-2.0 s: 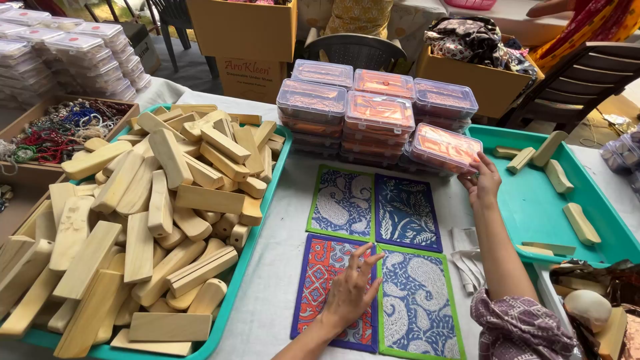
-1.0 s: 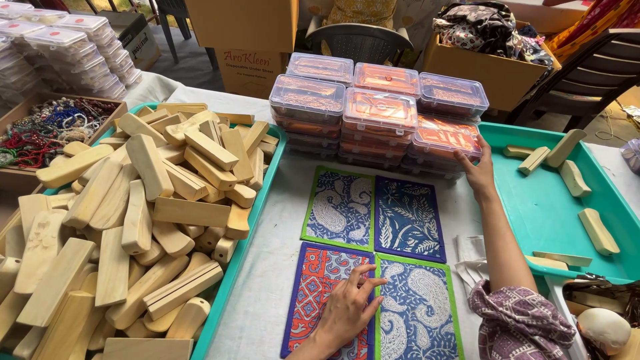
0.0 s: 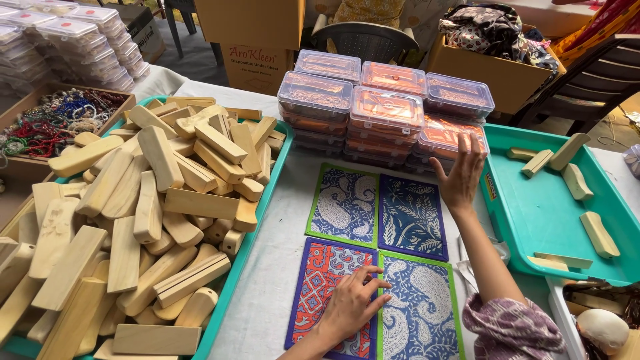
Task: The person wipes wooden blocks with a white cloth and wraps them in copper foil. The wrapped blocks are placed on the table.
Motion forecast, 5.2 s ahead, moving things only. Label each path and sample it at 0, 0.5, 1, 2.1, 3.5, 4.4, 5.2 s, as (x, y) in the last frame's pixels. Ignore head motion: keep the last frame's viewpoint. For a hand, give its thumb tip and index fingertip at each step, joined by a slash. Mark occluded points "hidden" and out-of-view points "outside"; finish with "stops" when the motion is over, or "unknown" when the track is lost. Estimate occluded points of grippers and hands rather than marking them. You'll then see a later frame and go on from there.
wooden block: hidden hidden hidden hidden (568, 232) (550, 204) (374, 242)
wooden block: hidden hidden hidden hidden (540, 249) (558, 203) (384, 244)
left hand: (388, 300)/(386, 287) (388, 293)/(386, 283) (405, 296)/(396, 257) (392, 295)/(385, 267) (393, 295)/(387, 267) (392, 295)/(386, 266) (370, 263)/(354, 239)
right hand: (430, 159)/(455, 136) (404, 236)/(414, 213) (378, 267)/(381, 242) (522, 256)/(533, 243) (553, 219)/(559, 237) (534, 202)/(560, 198) (367, 251)/(371, 240)

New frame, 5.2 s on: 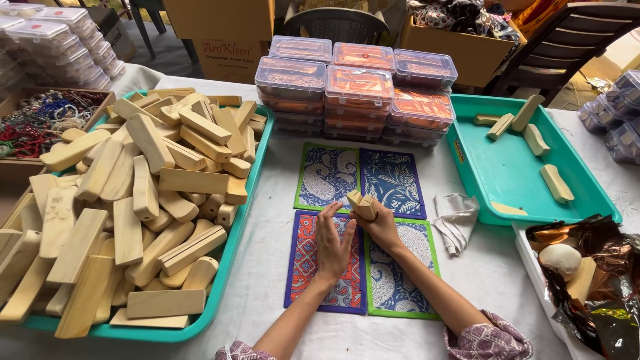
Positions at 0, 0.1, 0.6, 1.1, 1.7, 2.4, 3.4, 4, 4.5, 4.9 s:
wooden block: (357, 204) (367, 200) (365, 243) (368, 241) (355, 228) (370, 213) (368, 214) (402, 240) (356, 218) (401, 241)
wooden block: (366, 207) (376, 202) (362, 227) stops
white cloth: (455, 220) (455, 220) (455, 220) (432, 213) (358, 223) (367, 228) (357, 228) (398, 209) (375, 235) (392, 210)
left hand: (354, 221)/(338, 204) (352, 222)/(337, 205) (341, 220)/(330, 207) (373, 250)/(371, 234) (357, 225)/(347, 209) (371, 244)/(351, 204) (364, 241)/(323, 197) (385, 266)/(387, 245) (368, 237)/(332, 194) (387, 267)/(387, 237)
right hand: (352, 215)/(355, 206) (356, 211)/(364, 204) (390, 208)/(397, 184) (434, 201)/(434, 188) (364, 226)/(372, 194) (379, 214)/(369, 207) (367, 222)/(371, 202) (406, 205)/(402, 199) (368, 223)/(361, 215) (404, 206)/(396, 202)

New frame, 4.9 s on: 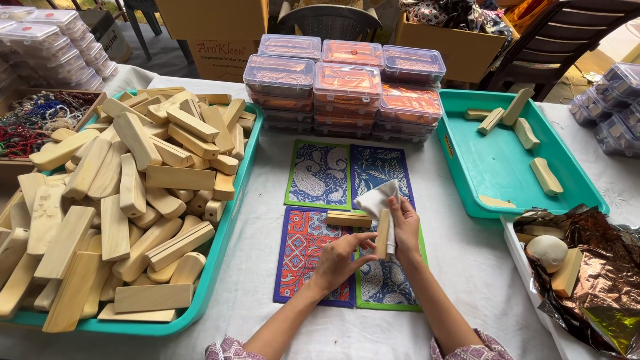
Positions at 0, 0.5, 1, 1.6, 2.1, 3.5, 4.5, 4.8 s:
wooden block: (383, 233) (352, 203) (335, 219) stops
wooden block: (349, 218) (349, 218) (318, 196) (372, 224) (352, 222) (382, 231) (342, 214) (334, 213)
white cloth: (381, 205) (352, 215) (370, 208) (366, 207) (368, 218) (383, 209) (372, 209) (514, 166)
left hand: (375, 261)/(375, 232) (357, 238)/(323, 196) (314, 210)/(305, 199) (372, 254)/(371, 235) (350, 233)/(347, 209) (373, 255)/(371, 231) (348, 221)/(324, 198) (344, 221)/(318, 196)
right hand: (392, 201)/(386, 197) (365, 215)/(365, 198) (379, 209)/(373, 205) (386, 203)/(379, 197) (369, 214)/(365, 215) (395, 201)/(388, 203) (378, 212)/(377, 198) (490, 169)/(518, 151)

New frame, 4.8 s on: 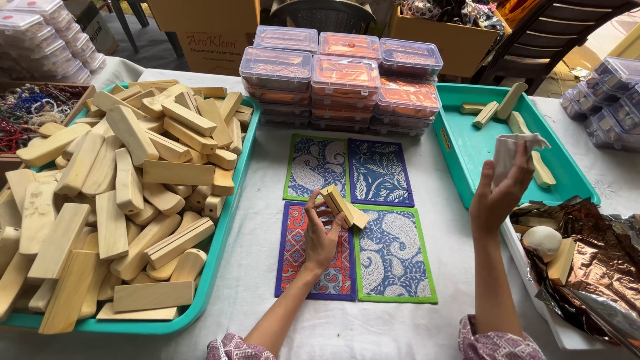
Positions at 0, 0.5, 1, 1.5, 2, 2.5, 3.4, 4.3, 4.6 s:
wooden block: (358, 216) (358, 216) (345, 210) (352, 209) (353, 210) (348, 207) (355, 213) stops
wooden block: (337, 206) (342, 214) (329, 209) (329, 210) (334, 210) (331, 210) (353, 207) stops
white cloth: (512, 158) (488, 191) stops
left hand: (343, 215)/(317, 190) (338, 213)/(324, 193) (335, 210)/(319, 189) (342, 213)/(329, 193) (342, 214)/(329, 196) (342, 215)/(329, 200) (329, 210)/(324, 192) (340, 225)/(339, 202) (338, 225)/(337, 203)
right hand: (488, 162)/(516, 144) (400, 190)/(409, 175) (353, 222)/(355, 205) (354, 217)/(357, 204) (362, 210)/(354, 197) (342, 230)/(343, 207) (357, 226)/(356, 198) (359, 230)/(355, 203) (364, 229)/(361, 203)

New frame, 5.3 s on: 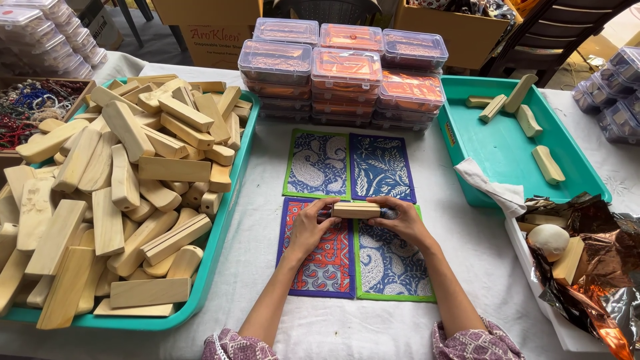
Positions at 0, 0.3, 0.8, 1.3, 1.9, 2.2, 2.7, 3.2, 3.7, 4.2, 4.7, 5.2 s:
copper and silver foil sheet: hidden hidden hidden hidden (601, 268) (601, 268) (601, 268) (601, 268) (604, 276) (613, 275) (629, 255) (365, 188)
left hand: (339, 222)/(338, 199) (338, 218)/(338, 196) (338, 220)/(336, 198) (336, 217)/(339, 195) (337, 218)/(338, 196) (338, 220)/(337, 197) (344, 225)/(332, 191) (342, 216)/(329, 191) (339, 213)/(329, 192) (338, 210)/(329, 192) (338, 207)/(329, 190) (305, 193)/(317, 184)
right hand: (370, 225)/(367, 200) (371, 224)/(368, 200) (370, 226)/(369, 201) (371, 222)/(372, 201) (371, 222)/(372, 202) (371, 224)/(372, 203) (386, 212)/(388, 186) (579, 229)/(590, 218) (597, 248)/(615, 230) (626, 239)/(636, 235) (636, 208)/outside (360, 226)/(345, 220)

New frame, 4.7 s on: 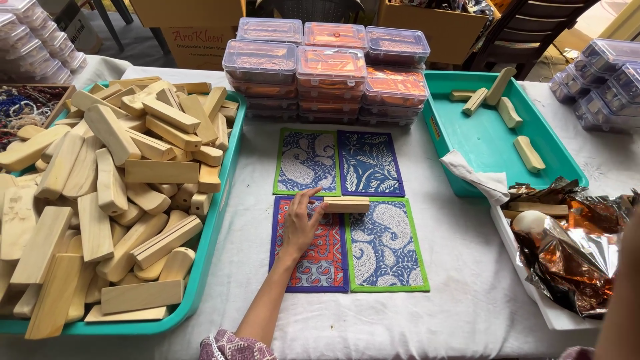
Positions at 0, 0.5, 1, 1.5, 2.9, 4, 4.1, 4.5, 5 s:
wooden block: (346, 208) hidden hidden hidden (344, 204) (341, 219) (341, 218) (341, 221) (346, 223)
wooden block: (346, 200) hidden hidden hidden (346, 195) (339, 210) (339, 210) (338, 213) (343, 214)
copper and silver foil sheet: (605, 235) (355, 184) (348, 171) (331, 178) (335, 186) (323, 192) (322, 192) (320, 190) (319, 186)
left hand: (329, 205)/(320, 189) (296, 193)/(307, 183) (297, 190)/(283, 178) (346, 228)/(332, 192) (345, 230)/(330, 196) (336, 231)/(331, 206) (336, 232)/(331, 207) (339, 235)/(328, 210) (354, 242)/(339, 211)
right hand: (611, 192)/(619, 192) (352, 223)/(337, 218) (370, 205)/(364, 205) (362, 190)/(358, 191) (356, 211)/(358, 189) (364, 236)/(365, 186) (364, 233)/(363, 190) (351, 230)/(345, 201) (353, 231)/(347, 203)

